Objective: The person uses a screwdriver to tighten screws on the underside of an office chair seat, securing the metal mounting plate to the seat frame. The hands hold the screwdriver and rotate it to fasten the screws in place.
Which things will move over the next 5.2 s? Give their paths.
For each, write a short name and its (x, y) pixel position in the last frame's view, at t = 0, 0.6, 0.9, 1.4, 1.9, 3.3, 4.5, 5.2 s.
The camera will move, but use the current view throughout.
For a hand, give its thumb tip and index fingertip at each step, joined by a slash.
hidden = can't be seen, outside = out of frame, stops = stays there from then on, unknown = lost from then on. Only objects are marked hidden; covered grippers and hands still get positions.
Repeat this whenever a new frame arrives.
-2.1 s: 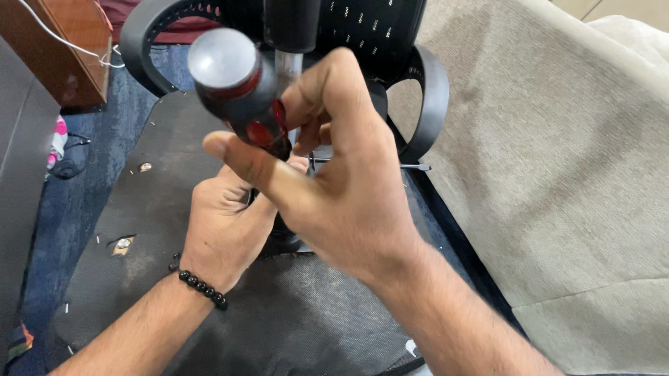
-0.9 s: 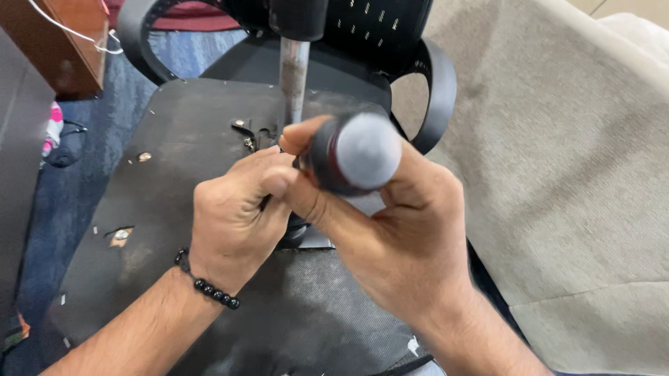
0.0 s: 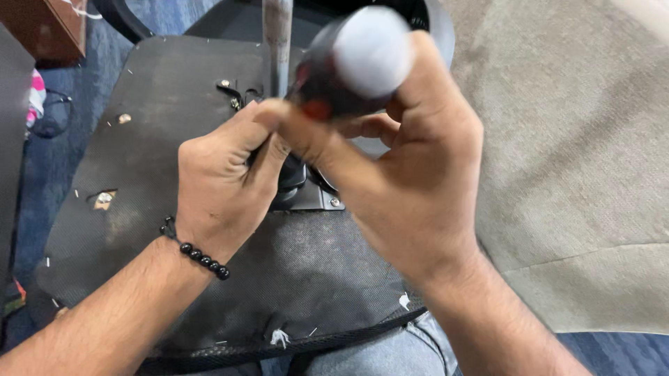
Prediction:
red and black screwdriver: (337, 81) (324, 110) (313, 157) (198, 107) (289, 40) (304, 62) (325, 53) (317, 50)
left hand: (289, 126)/(292, 111) (295, 136)/(298, 121) (290, 138)/(305, 103) (275, 133)/(288, 108) (326, 122)/(315, 94) (343, 85)/(324, 108) (344, 76)/(327, 120) (344, 68)/(325, 119)
right hand: (277, 121)/(319, 79) (289, 152)/(319, 111) (281, 156)/(275, 113) (251, 130)/(256, 105) (227, 45)/(275, 83) (320, 26)/(330, 63) (367, 39)/(375, 71) (371, 33)/(387, 62)

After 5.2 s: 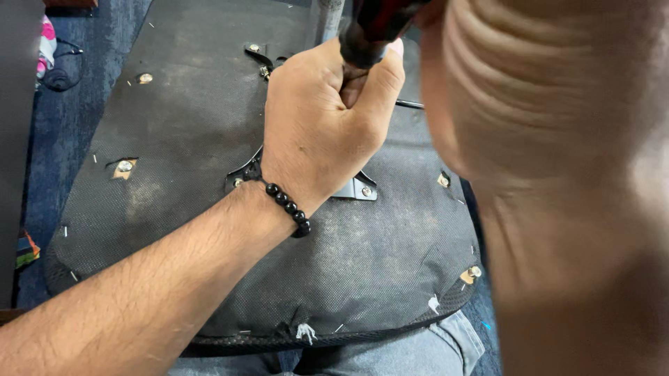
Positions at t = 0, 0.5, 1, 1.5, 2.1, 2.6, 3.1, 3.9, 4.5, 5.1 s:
red and black screwdriver: (376, 26) (381, 32) (440, 4) (477, 99) (303, 315) (319, 298) (347, 272) (297, 262) (396, 121) (479, 186)
left hand: (396, 52)/(364, 108) (392, 68)/(366, 107) (402, 91)/(371, 101) (418, 105)/(366, 118) (409, 107)/(363, 127) (401, 92)/(349, 131) (396, 85)/(334, 137) (393, 103)/(356, 128) (349, 142)/(292, 49) (282, 103)/(253, 80)
right hand: (469, 10)/(468, 49) (416, 70)/(422, 99) (434, 95)/(438, 113) (518, 41)/(499, 82) (158, 310)/(243, 264) (144, 332)/(248, 276) outside/(319, 228) (197, 293)/(252, 299) (462, 124)/(417, 123) (536, 155)/(506, 178)

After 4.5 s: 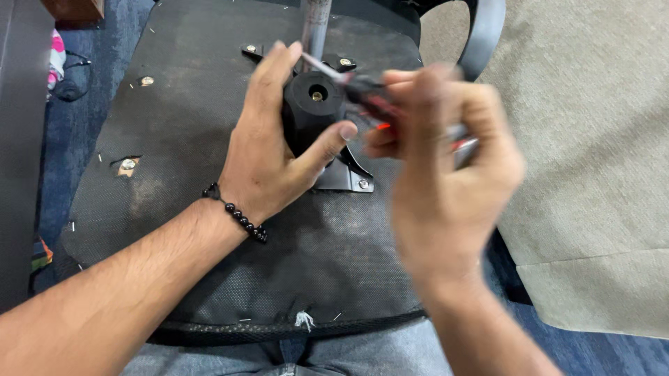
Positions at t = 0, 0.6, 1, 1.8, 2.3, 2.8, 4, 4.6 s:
red and black screwdriver: (382, 104) (477, 168) (479, 254) (500, 191) (482, 146) (450, 192) (465, 178) (459, 183)
black office chair seat with metal mounting plate: (303, 188) (303, 188) (306, 168) (309, 152) (322, 124) (309, 132) (285, 154) (264, 144)
left hand: (347, 132)/(288, 49) (284, 101)/(256, 83) (171, 98)/(147, 134) (191, 149)/(175, 207) (199, 158)/(165, 225) (118, 113)/(128, 139) (69, 173)/(109, 202) (55, 172)/(62, 211)
right hand: (433, 99)/(404, 107) (530, 134)/(503, 158) (508, 181)/(510, 200) (493, 126)/(494, 145) (473, 94)/(480, 101) (440, 130)/(456, 114) (446, 131)/(448, 125) (424, 137)/(425, 138)

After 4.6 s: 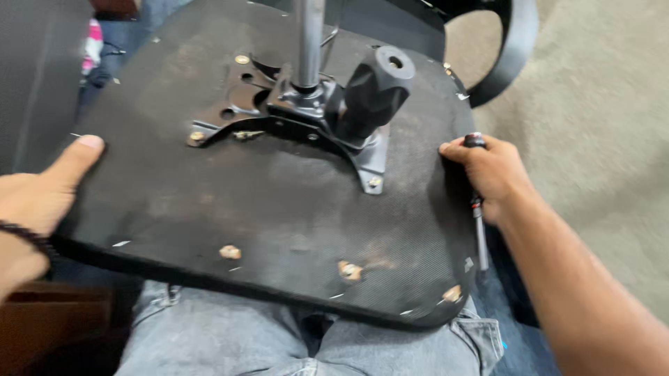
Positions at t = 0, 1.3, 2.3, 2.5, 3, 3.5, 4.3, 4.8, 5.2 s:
red and black screwdriver: (477, 198) (385, 199) (307, 226) (311, 215) (318, 219) (315, 231) (308, 222) (307, 216) (308, 228)
black office chair seat with metal mounting plate: (282, 141) (262, 124) stops
left hand: (89, 150)/(92, 188) (271, 147)/(260, 157) (323, 154)/(321, 172) (324, 149)/(315, 171) (325, 149)/(312, 186) (325, 142)/(314, 174) (325, 135)/(314, 171) stops
right hand: (444, 148)/(445, 149) (428, 177)/(434, 186) (312, 237)/(303, 256) (315, 210)/(299, 234) (289, 222)/(309, 246) (306, 200)/(298, 234) (291, 211)/(308, 221) (284, 213)/(294, 226) (301, 206)/(288, 228)

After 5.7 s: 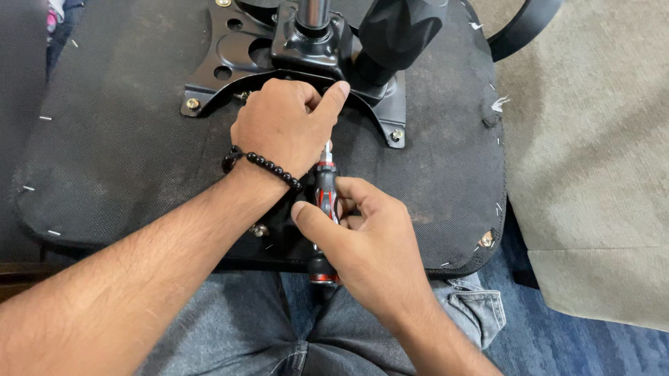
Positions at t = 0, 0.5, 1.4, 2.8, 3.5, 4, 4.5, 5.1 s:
red and black screwdriver: (326, 196) (326, 209) (339, 208) (354, 183) (357, 197) (357, 175) (346, 201) (343, 189)
left hand: (341, 89)/(322, 132) (340, 92)/(328, 123) (349, 90)/(336, 126) (350, 104)/(343, 158) (351, 105)/(346, 153) (349, 103)/(348, 152) (343, 101)/(344, 145) (341, 106)/(347, 143)
right hand: (301, 211)/(310, 202) (328, 189)/(317, 205) (339, 180)/(324, 201) (370, 158)/(338, 178) (362, 159)/(331, 176) (367, 145)/(345, 164) (351, 169)/(334, 194) (318, 191)/(339, 201)

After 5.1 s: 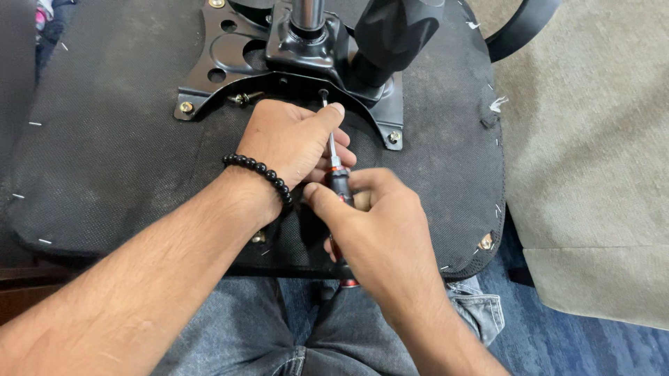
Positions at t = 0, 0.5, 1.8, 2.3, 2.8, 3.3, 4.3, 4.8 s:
red and black screwdriver: (340, 190) (347, 203) (332, 202) (329, 198) (321, 204) (327, 203) (348, 198) (350, 199)
left hand: (337, 107)/(343, 143) (324, 106)/(342, 138) (298, 147)/(262, 89) (298, 157)/(288, 117) (261, 127)/(240, 89) (266, 150)/(260, 124) (275, 159)/(264, 180) (279, 176)/(267, 185)
right hand: (315, 193)/(336, 203) (343, 154)/(325, 198) (314, 187)/(310, 215) (309, 186)/(325, 198) (319, 177)/(304, 207) (322, 184)/(310, 197) (360, 170)/(311, 186) (354, 172)/(324, 190)

